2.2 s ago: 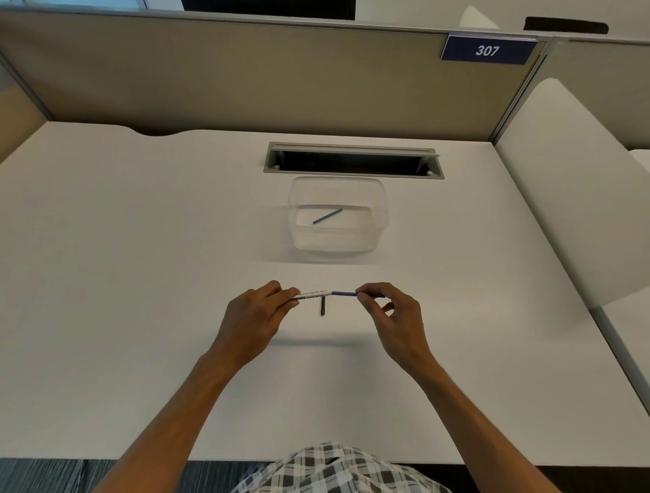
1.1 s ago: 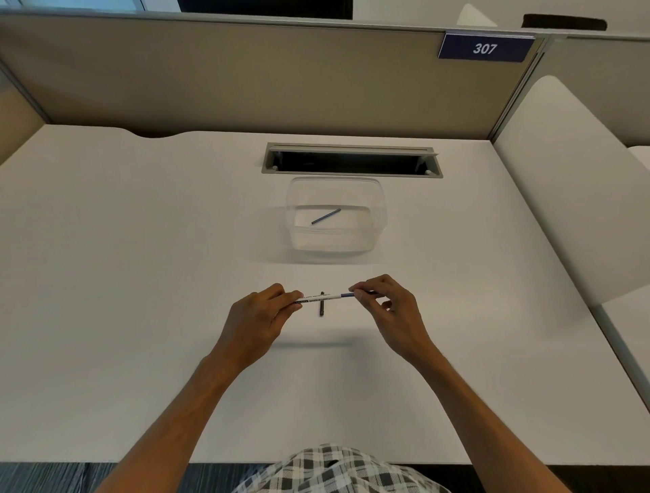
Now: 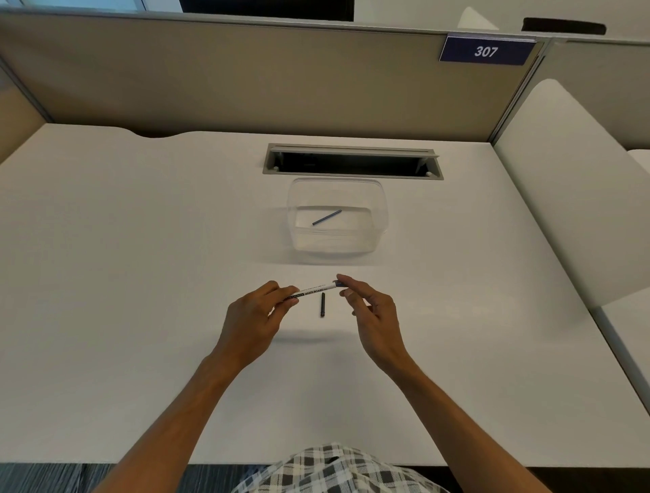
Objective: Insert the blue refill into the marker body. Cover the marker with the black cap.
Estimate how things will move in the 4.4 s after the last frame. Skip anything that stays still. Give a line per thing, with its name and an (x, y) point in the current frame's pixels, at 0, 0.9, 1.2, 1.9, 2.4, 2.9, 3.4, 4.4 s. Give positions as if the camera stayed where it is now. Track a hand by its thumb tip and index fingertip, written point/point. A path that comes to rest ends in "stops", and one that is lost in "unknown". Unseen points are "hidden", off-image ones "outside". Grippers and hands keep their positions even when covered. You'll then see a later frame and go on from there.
black cap: (323, 305) (323, 305) (323, 302) (347, 283) (342, 287) (348, 284) (349, 287) (352, 295)
right hand: (349, 291)/(337, 277) (314, 311)/(328, 305) (320, 308)/(328, 308) (361, 292)/(357, 291) (358, 292)/(354, 290) (362, 288)/(358, 287) (359, 291)/(353, 284) (356, 281)/(353, 300)

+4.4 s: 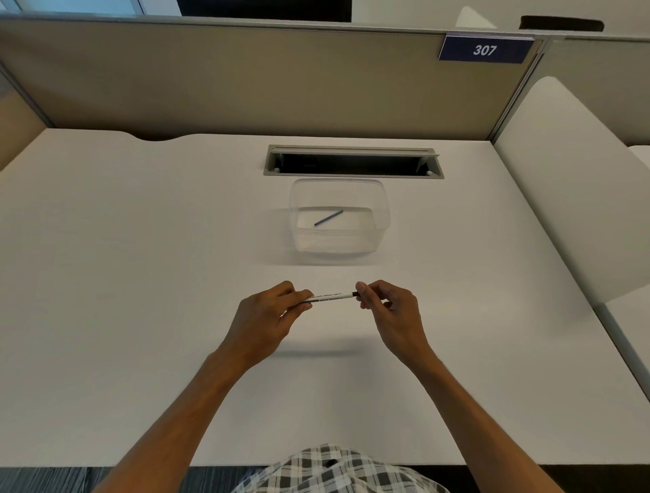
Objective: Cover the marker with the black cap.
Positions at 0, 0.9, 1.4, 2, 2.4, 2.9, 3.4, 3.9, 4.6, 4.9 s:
right hand: (360, 281)/(357, 300) (365, 289)/(360, 289) (362, 281)/(358, 301) (361, 285)/(358, 291) (362, 280)/(358, 301) (358, 288)/(356, 286) (360, 287)/(357, 293) (362, 278)/(357, 292) (359, 283)/(365, 308) (359, 284)/(369, 308)

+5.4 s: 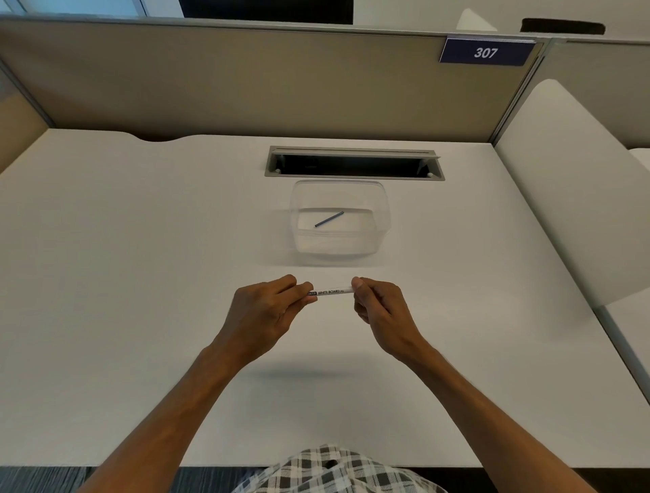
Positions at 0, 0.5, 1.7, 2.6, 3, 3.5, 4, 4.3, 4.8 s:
right hand: (354, 279)/(368, 308) (358, 279)/(359, 292) (357, 275)/(354, 287) (352, 281)/(359, 311) (355, 275)/(355, 297) (354, 279)/(363, 304) (356, 274)/(366, 304) (355, 271)/(362, 302) (347, 274)/(345, 272)

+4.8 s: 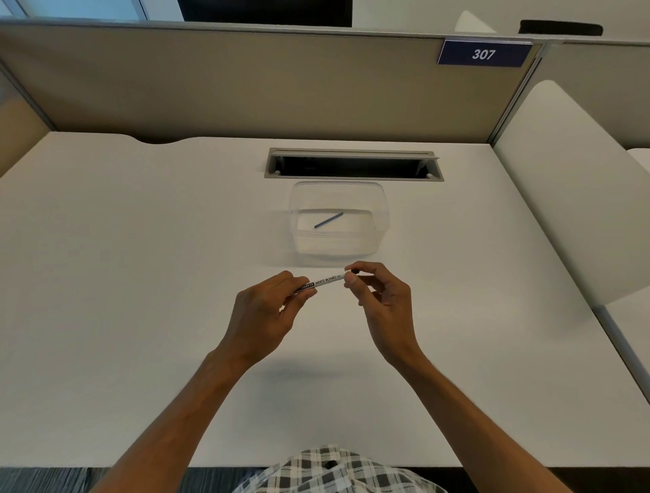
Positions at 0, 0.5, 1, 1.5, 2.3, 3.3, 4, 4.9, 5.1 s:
white marker body: (319, 283) (321, 279) (325, 281) (366, 277) hidden hidden (357, 296) (350, 281) (355, 284)
black cap: (355, 271) (353, 257) (355, 245) (372, 233) hidden hidden (370, 273) (384, 290) (388, 303)
left hand: (311, 289)/(309, 290) (315, 289)/(318, 282) (319, 304)/(319, 285) (286, 308)/(270, 285) (286, 315)/(271, 290) stops
right hand: (346, 274)/(344, 272) (342, 263)/(340, 255) (349, 251)/(341, 244) (373, 242)/(357, 237) (361, 261)/(365, 283) (360, 267)/(362, 289) (358, 278)/(359, 291) (364, 282)/(361, 281) (364, 292)/(367, 291)

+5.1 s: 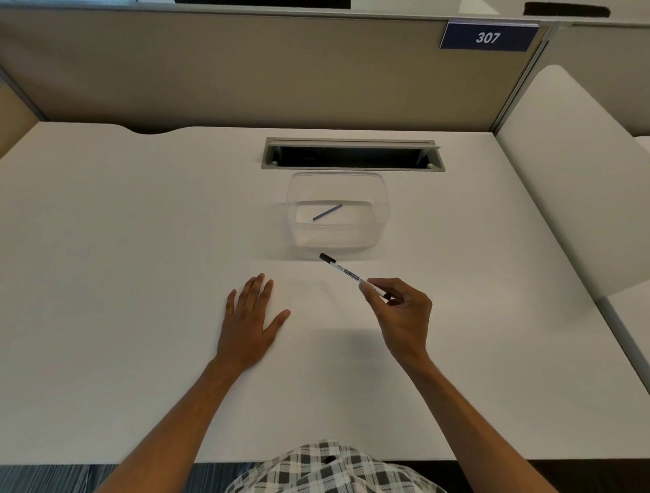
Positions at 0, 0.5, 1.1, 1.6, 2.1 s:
white marker body: (355, 278) (350, 300) (334, 310) (331, 310) (331, 316)
black cap: (389, 297) (363, 323) (337, 350) (332, 352) (335, 358)
right hand: (365, 286)/(367, 285) (356, 306)/(360, 312) (334, 323)/(340, 336) (326, 310)/(336, 319) (327, 316)/(339, 326)

